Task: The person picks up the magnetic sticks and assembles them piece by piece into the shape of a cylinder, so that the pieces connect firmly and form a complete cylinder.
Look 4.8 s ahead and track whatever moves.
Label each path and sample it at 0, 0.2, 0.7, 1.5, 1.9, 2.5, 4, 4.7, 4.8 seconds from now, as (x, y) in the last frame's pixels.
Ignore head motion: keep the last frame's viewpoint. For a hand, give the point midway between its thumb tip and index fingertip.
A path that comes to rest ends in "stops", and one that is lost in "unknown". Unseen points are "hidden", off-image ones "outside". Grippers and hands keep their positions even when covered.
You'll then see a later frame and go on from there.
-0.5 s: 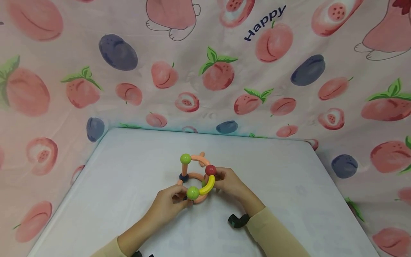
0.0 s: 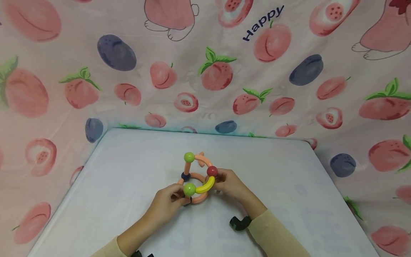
magnetic stick and ball cylinder frame: (198, 178) (198, 178) (196, 179) (194, 176) (194, 175) (195, 175) (188, 180) stops
left hand: (191, 197) (191, 196) (186, 193) (183, 182) (184, 180) (184, 178) (180, 173) stops
right hand: (208, 182) (209, 182) (209, 185) (210, 168) (202, 163) (201, 168) (202, 178) (206, 176) (208, 171)

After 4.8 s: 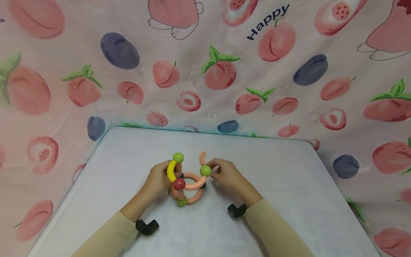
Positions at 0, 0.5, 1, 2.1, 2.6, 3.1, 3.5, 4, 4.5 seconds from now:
left hand: (181, 173) (181, 170) (181, 170) (181, 171) (182, 171) (182, 170) (178, 171) (171, 180) (171, 184)
right hand: (209, 171) (201, 161) (211, 162) (199, 153) (196, 153) (194, 154) (201, 150) (212, 156) (212, 164)

